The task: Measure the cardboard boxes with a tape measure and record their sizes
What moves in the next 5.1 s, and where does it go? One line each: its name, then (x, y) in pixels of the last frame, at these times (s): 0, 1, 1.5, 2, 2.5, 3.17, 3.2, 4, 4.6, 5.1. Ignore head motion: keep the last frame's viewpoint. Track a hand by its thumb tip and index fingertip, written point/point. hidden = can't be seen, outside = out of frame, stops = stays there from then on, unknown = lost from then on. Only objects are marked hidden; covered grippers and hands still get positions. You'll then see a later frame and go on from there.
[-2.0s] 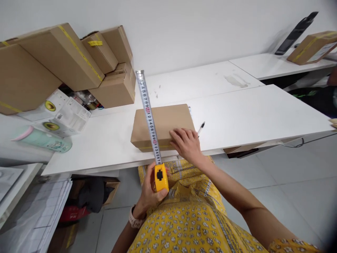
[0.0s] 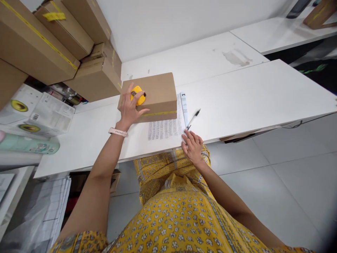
pen with black cap: (193, 119) (196, 124) (210, 141) (191, 133) (193, 137) stops
left hand: (151, 109)/(142, 92) (171, 149)/(167, 138) stops
right hand: (183, 142)/(181, 136) (192, 116)/(198, 116) (203, 132)/(204, 131) (177, 137)/(180, 139) (178, 138)/(184, 142) stops

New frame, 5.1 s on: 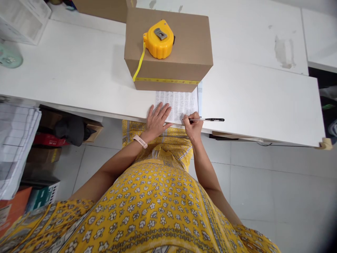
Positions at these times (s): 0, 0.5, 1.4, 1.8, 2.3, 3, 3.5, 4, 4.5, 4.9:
pen with black cap: (204, 119) (204, 120) (205, 118) (205, 118) (205, 118) (206, 118) (207, 118) (207, 118) (206, 119) (218, 115)
right hand: (185, 115)/(188, 122) (185, 114)/(188, 121) (187, 114)/(190, 120) (187, 115)/(190, 121) (186, 114)/(190, 120) (188, 115)/(191, 120) (188, 115)/(191, 119) (188, 115)/(191, 119) (187, 115)/(191, 120) (217, 105)/(214, 102)

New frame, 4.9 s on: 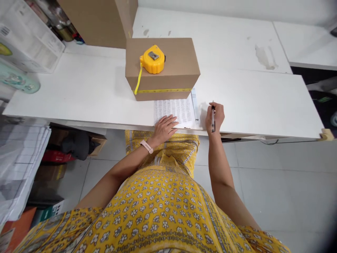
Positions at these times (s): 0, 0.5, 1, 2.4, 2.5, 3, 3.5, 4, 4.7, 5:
brown cardboard box with yellow tape: (163, 71) (163, 71) (163, 71) (163, 71) (163, 71) (163, 71) (163, 71) (163, 71) (151, 70) (151, 70)
yellow tape measure: (153, 60) (152, 61) (173, 103) (100, 53) (99, 53) (92, 63) (92, 63) (107, 87) (141, 87) (144, 84)
pen with black cap: (213, 117) (207, 113) (211, 111) stops
left hand: (177, 128)/(179, 124) (160, 69)/(149, 40) (176, 100)/(175, 89) (94, 40)/(103, 45) (94, 40)/(104, 46) (84, 51)/(97, 58) (84, 52)/(98, 59) (101, 93)/(116, 80) (139, 71)/(145, 77) (147, 65)/(151, 74)
right hand: (211, 108)/(208, 106) (215, 112)/(211, 102) (206, 103)/(194, 102) (191, 46)/(192, 51) (185, 45)/(187, 50) (176, 54)/(180, 53) (176, 55)/(180, 56) (168, 25)/(172, 32) (154, 68)/(163, 59) (157, 70)/(164, 61)

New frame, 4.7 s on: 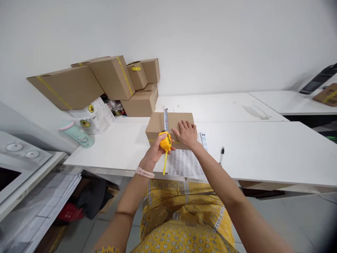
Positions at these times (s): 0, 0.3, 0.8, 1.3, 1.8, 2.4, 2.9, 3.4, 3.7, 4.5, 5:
brown cardboard box with yellow tape: (171, 129) (171, 129) (170, 130) (169, 133) (170, 132) (170, 133) (170, 134) (171, 135) (173, 134) (178, 135) (177, 132)
yellow tape measure: (165, 141) (168, 139) (171, 144) (177, 161) (169, 135) (172, 143) (179, 157) (178, 159) (145, 154) (141, 139) (179, 179)
left hand: (167, 134)/(170, 136) (171, 129)/(173, 133) (176, 136)/(176, 140) (182, 154)/(181, 155) (171, 126)/(175, 132) (174, 134)/(178, 140) (183, 150)/(183, 152) (181, 155)/(182, 155) (155, 156)/(146, 147) (145, 138)/(144, 133) (185, 183)/(181, 169)
right hand: (173, 128)/(179, 123) (175, 129)/(180, 123) (177, 130)/(178, 125) (178, 130)/(178, 125) (178, 130)/(178, 126) (179, 121)/(175, 117) (175, 118)/(171, 117) (177, 117)/(173, 114) (207, 120)/(201, 119) (193, 117)/(195, 120) (193, 114)/(190, 119)

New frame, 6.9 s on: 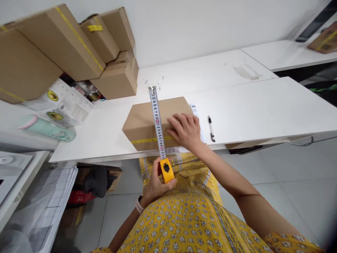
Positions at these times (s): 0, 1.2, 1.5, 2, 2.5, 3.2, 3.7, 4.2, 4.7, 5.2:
brown cardboard box with yellow tape: (159, 124) (163, 121) (163, 119) (173, 99) (168, 98) (168, 98) (168, 98) (163, 90) stops
yellow tape measure: (166, 170) (156, 135) (152, 124) (166, 95) (166, 82) stops
pen with black cap: (211, 129) (211, 129) (211, 129) (211, 129) (211, 129) (225, 141) (206, 131) (213, 121) (209, 121) (208, 121)
printed paper record sheet: (194, 111) (194, 111) (194, 111) (194, 111) (194, 111) (194, 111) (178, 123) (179, 111) (176, 109) (176, 109)
left hand: (176, 179)/(166, 158) (165, 147)/(154, 127) (166, 136)/(159, 117) (176, 106)/(170, 88) (186, 152)/(187, 137) (184, 150)/(185, 133) (188, 141)/(184, 127) (187, 128)/(190, 116) stops
right hand: (168, 128)/(166, 118) (195, 150)/(196, 140) (192, 150)/(194, 140) (192, 148)/(194, 140) (217, 128)/(222, 125) (219, 138)/(213, 131) (197, 125)/(193, 125) (194, 121)/(200, 126) (192, 122)/(198, 127) (192, 123)/(198, 127)

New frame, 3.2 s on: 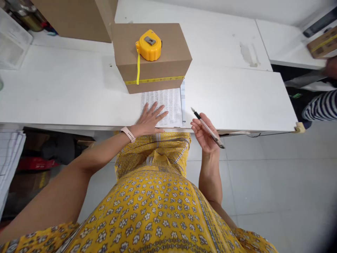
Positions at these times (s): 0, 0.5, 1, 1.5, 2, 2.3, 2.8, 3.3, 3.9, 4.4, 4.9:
brown cardboard box with yellow tape: (152, 60) (152, 60) (150, 43) stops
pen with black cap: (207, 128) (190, 114) (201, 104) (197, 102) stops
printed paper record sheet: (165, 105) (164, 100) (167, 84) (165, 83) stops
left hand: (164, 130)/(168, 112) (169, 121)/(169, 104) (172, 106)/(177, 93) stops
right hand: (202, 124)/(198, 115) (183, 105)/(179, 104) (181, 100)/(186, 106) stops

